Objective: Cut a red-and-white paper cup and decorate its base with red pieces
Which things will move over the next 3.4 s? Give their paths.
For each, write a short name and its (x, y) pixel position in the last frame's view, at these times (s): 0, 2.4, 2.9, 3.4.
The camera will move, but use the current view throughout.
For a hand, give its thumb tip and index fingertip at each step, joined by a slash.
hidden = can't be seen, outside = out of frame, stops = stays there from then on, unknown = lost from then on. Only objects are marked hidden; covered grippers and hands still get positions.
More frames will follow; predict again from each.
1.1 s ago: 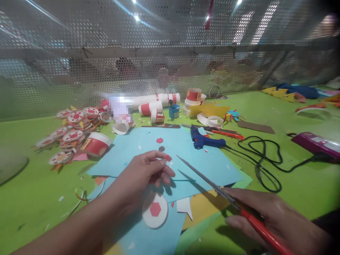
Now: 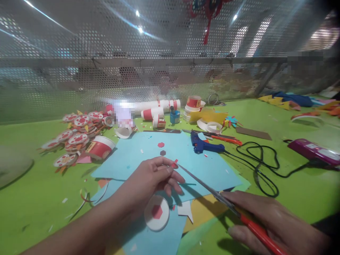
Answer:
small red paper piece: (175, 164) (176, 166) (175, 167) (159, 149)
left hand: (178, 167)/(176, 170) (178, 171)/(177, 172) (178, 171)/(176, 171) (162, 152)/(162, 154)

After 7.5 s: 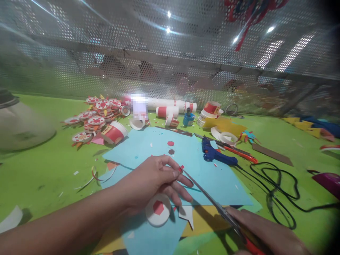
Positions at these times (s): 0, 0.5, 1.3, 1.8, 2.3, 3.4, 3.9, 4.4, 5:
red-handled scissors: hidden hidden (231, 209) (240, 205) (219, 178) (307, 161) (270, 151) (275, 155) (268, 155)
small red paper piece: (181, 169) (179, 169) (153, 148) (147, 139) hidden hidden hidden hidden hidden
left hand: (182, 174)/(180, 175) (183, 174)/(181, 174) (157, 148)/(153, 150) (146, 140)/(145, 142) (137, 147)/(130, 151) (148, 145)/(142, 152) (157, 155)/(154, 158) (161, 169)/(160, 171) (148, 223)/(163, 190)

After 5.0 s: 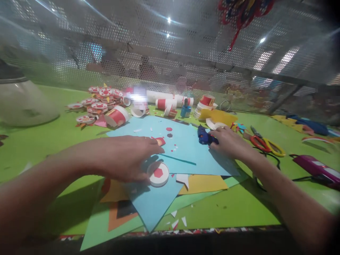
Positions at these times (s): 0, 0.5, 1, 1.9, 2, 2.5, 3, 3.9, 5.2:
blue hot glue gun: (206, 137) (206, 137) (220, 123) (219, 151) (217, 152) (207, 155) (202, 159) (205, 161) (205, 157)
white cup base with red hexagon: (158, 174) (162, 171) (165, 169) (171, 166) stops
right hand: (211, 142)/(211, 137) (207, 142)/(209, 138) (217, 131)/(215, 125) (218, 163)/(216, 158) (218, 163)/(212, 160) (207, 163)/(205, 164) (202, 168)/(196, 164) (204, 172)/(200, 161) (205, 168)/(202, 161)

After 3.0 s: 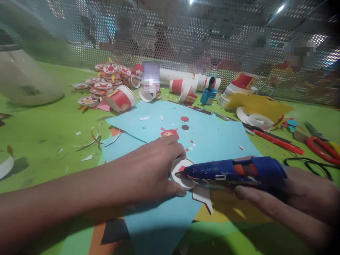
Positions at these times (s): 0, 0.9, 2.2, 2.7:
blue hot glue gun: (238, 174) (238, 174) (246, 175) hidden
right hand: (236, 189)/(225, 178) (239, 194)/(229, 173) (245, 193)/(236, 176) unknown

